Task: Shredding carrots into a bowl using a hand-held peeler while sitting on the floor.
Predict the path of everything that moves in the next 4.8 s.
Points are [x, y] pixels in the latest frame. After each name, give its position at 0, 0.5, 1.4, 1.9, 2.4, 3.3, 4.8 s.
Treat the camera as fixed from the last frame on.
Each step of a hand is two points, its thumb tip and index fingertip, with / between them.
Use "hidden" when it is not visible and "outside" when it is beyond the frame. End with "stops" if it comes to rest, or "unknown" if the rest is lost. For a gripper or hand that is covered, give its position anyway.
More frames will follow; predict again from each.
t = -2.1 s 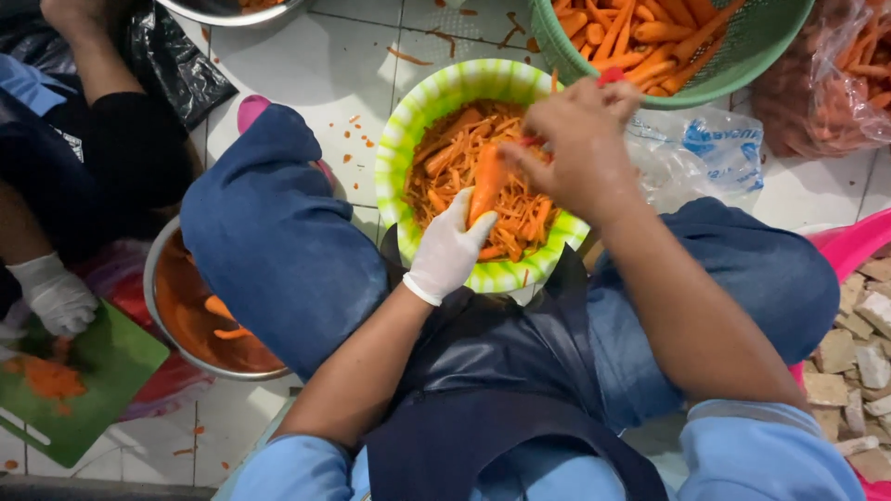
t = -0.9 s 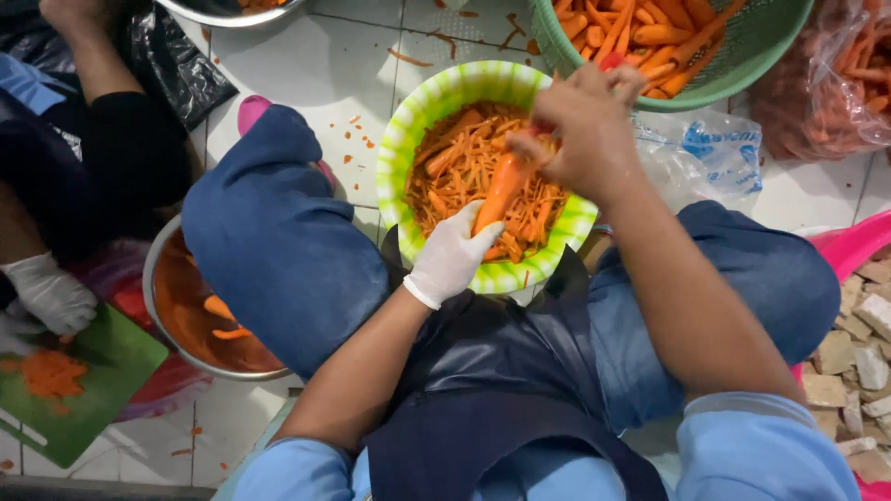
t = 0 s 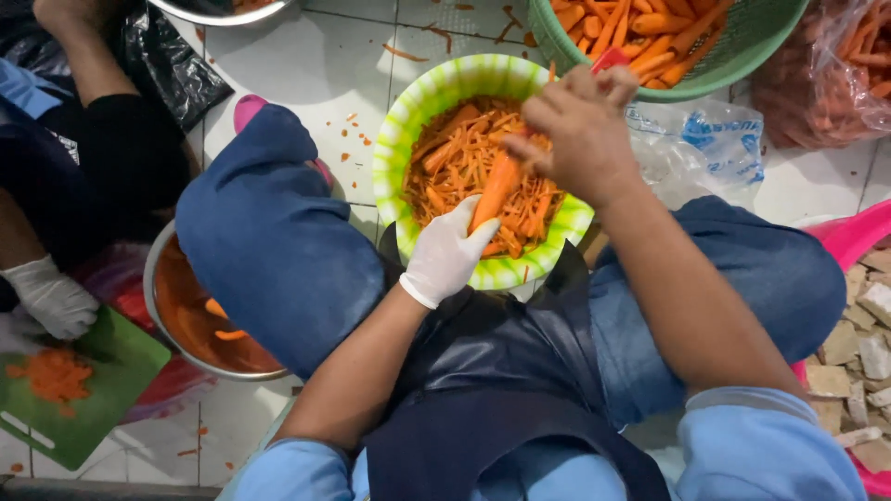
red hand-held peeler: [574, 93] [560, 105] [557, 142] [567, 112] [548, 117] [545, 190] [554, 128]
thick tapered carrot: [493, 196] [491, 190] [485, 191] [484, 193] [481, 194] [482, 217] [482, 205]
left hand: [495, 228]/[483, 200] [492, 225]/[475, 195] [488, 220]/[469, 200] [489, 216]/[478, 192] [477, 212]/[482, 204] [456, 203]/[507, 234] [473, 212]/[481, 191]
right hand: [499, 136]/[532, 128] [492, 142]/[525, 135] [513, 135]/[527, 139] [518, 118]/[539, 127] [488, 131]/[527, 134] [511, 162]/[486, 156] [490, 151]/[528, 151]

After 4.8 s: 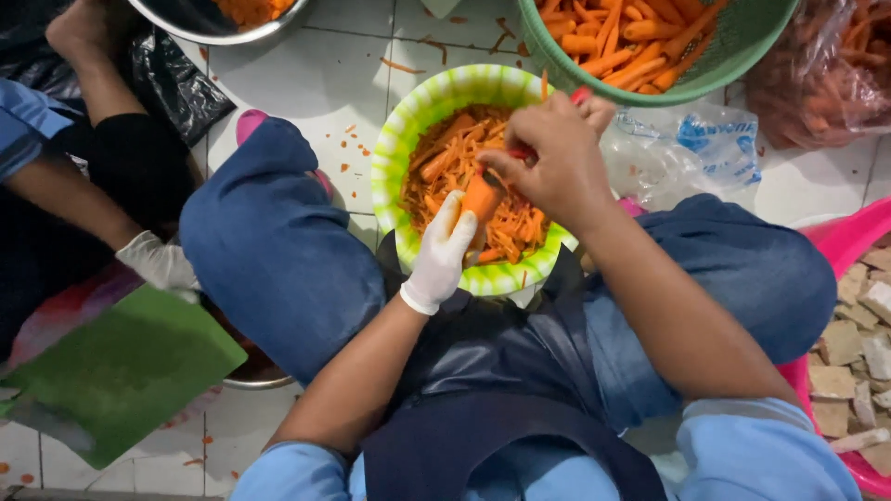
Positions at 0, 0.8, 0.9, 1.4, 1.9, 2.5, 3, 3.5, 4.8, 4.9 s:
red hand-held peeler: [540, 135] [546, 124] [523, 154] [518, 152] [544, 136] [558, 124] [625, 173] [651, 190] [594, 155] [571, 145]
thick tapered carrot: [476, 212] [468, 232] [469, 237] [465, 244] [487, 223] [493, 225] [471, 208] [570, 72] hidden hidden
left hand: [467, 219]/[475, 198] [454, 214]/[485, 199] [452, 210]/[487, 203] [447, 205]/[484, 248] [497, 243]/[493, 210] [504, 244]/[487, 202] [474, 222]/[473, 214] [538, 118]/[543, 98] [477, 228]/[485, 214] [479, 229]/[489, 218]
right hand: [478, 160]/[516, 158] [484, 152]/[518, 156] [481, 161]/[514, 165] [479, 182]/[508, 174] [498, 158]/[528, 161] [494, 156]/[534, 150] [573, 156]/[611, 163] [585, 190]/[612, 193] [545, 172]/[574, 168] [521, 178]/[551, 167]

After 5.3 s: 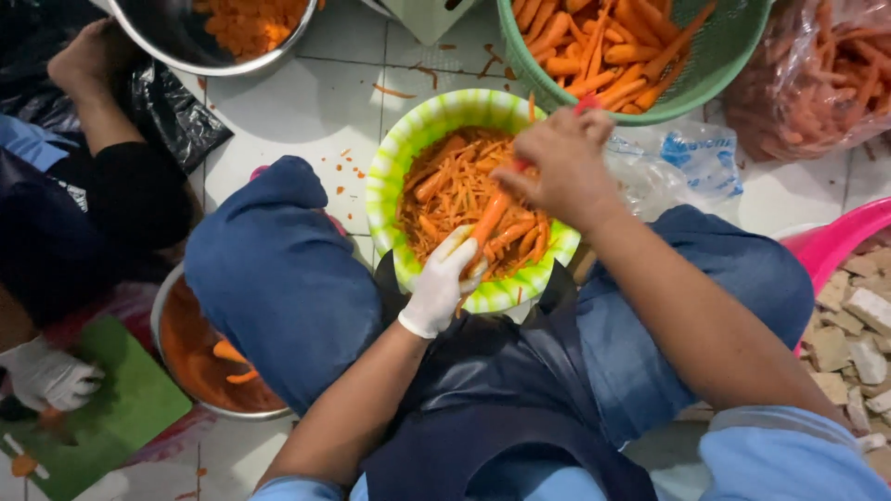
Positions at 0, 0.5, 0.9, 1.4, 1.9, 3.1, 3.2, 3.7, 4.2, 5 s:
red hand-held peeler: [548, 139] [565, 120] [529, 150] [568, 132] [596, 104] [537, 148] [508, 177] [593, 108] [529, 146] [607, 113]
long slender carrot: [484, 228] [487, 219] [484, 239] [492, 216] [493, 210] [483, 228] [476, 239] [498, 222] [486, 220] [500, 210]
left hand: [476, 240]/[481, 226] [469, 243]/[476, 230] [478, 245]/[487, 234] [489, 257]/[485, 230] [486, 253]/[485, 232] [493, 254]/[486, 236] [493, 252]/[483, 237] [494, 257]/[488, 237] [484, 245]/[479, 226] [488, 252]/[484, 230]
right hand: [490, 180]/[531, 164] [509, 149]/[549, 133] [471, 200]/[512, 179] [494, 170]/[537, 156] [527, 127]/[564, 129] [475, 191]/[512, 174] [454, 217]/[487, 194] [522, 123]/[560, 120] [468, 179]/[503, 163] [532, 119]/[561, 124]

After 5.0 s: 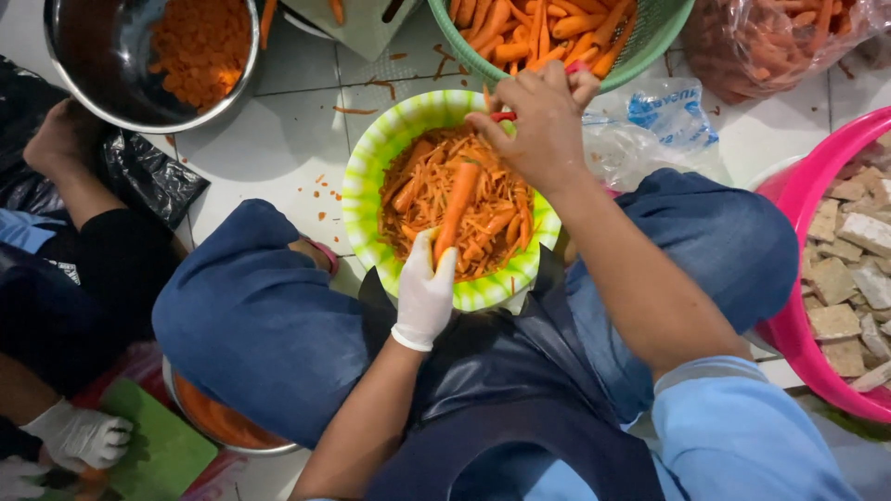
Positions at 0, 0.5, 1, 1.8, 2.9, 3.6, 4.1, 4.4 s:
red hand-held peeler: [533, 97] [486, 143] [516, 112] [515, 109] [534, 100] [482, 154] [506, 174] [472, 207]
long slender carrot: [455, 212] [440, 220] [442, 208] [456, 212] [452, 212] [441, 228] [433, 201] [434, 199]
left hand: [451, 255]/[444, 233] [440, 247]/[445, 233] [441, 251]/[442, 231] [449, 249]/[445, 228] [450, 248]/[438, 224] [452, 248]/[433, 220] [435, 240]/[426, 219] [438, 237]/[425, 208]
right hand: [460, 118]/[493, 117] [424, 186]/[458, 170] [448, 142]/[479, 142] [453, 131]/[482, 115] [463, 124]/[501, 119] [419, 188]/[455, 177] [469, 141]/[465, 142] [425, 189]/[429, 175]

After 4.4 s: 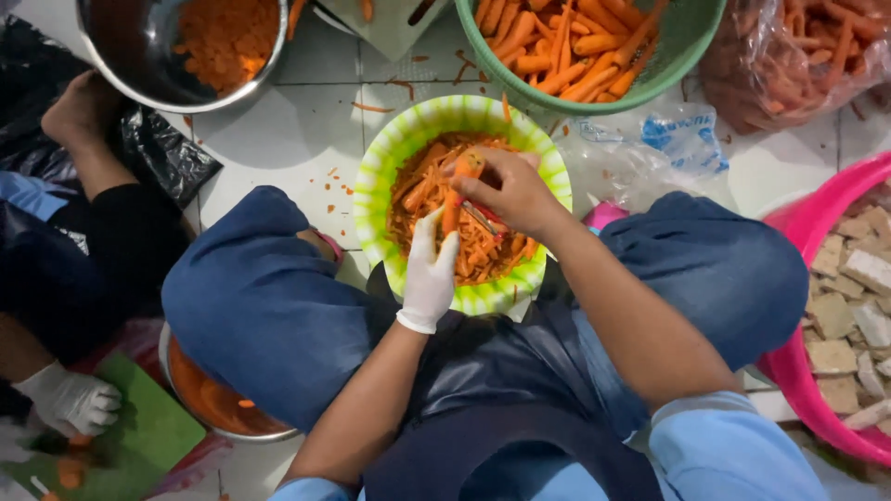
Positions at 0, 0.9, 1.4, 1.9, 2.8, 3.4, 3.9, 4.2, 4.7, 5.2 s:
red hand-held peeler: [494, 209] [513, 145] [517, 132] [511, 143] [507, 172] [494, 168] [558, 135] [558, 126] [505, 153] [498, 170]
long slender carrot: [457, 198] [453, 229] [463, 234] [456, 228] [456, 234] [442, 221] [477, 212] [483, 218] [458, 228] [453, 234]
left hand: [458, 236]/[446, 206] [457, 230]/[457, 238] [464, 237]/[464, 249] [463, 235]/[452, 234] [475, 240]/[466, 228] [440, 225]/[433, 217] [458, 244]/[449, 229] [466, 260]/[464, 230] [463, 252]/[454, 232] [461, 255]/[446, 233]
right hand: [450, 187]/[454, 175] [449, 174]/[485, 166] [455, 166]/[487, 155] [453, 180]/[486, 166] [469, 175]/[496, 179] [440, 181]/[475, 179] [500, 128]/[531, 142] [501, 131]/[530, 139] [475, 176]/[486, 170] [449, 192]/[483, 184]

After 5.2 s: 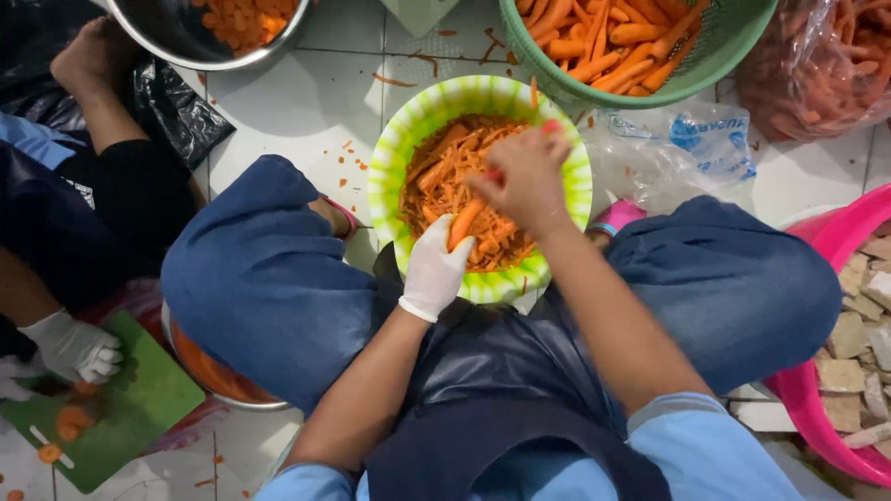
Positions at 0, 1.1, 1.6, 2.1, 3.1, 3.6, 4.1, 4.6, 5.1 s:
red hand-held peeler: [518, 157] [555, 213] [495, 167] [509, 157] [566, 127] [584, 122] [556, 128] [495, 175] [519, 159]
long slender carrot: [465, 221] [455, 189] [458, 221] [463, 221] [479, 194] [490, 209] [482, 210] [460, 232] [465, 219]
left hand: [473, 244]/[458, 220] [454, 226]/[458, 222] [464, 231]/[463, 219] [472, 236]/[464, 215] [465, 234]/[470, 226] [476, 244]/[472, 225] stops
right hand: [465, 178]/[500, 171] [503, 193]/[517, 193] [450, 190]/[470, 180] [454, 188]/[485, 175] [501, 133]/[531, 139] [514, 133]/[547, 134] [498, 148]/[527, 142] [439, 202]/[467, 196] [462, 180]/[485, 179]

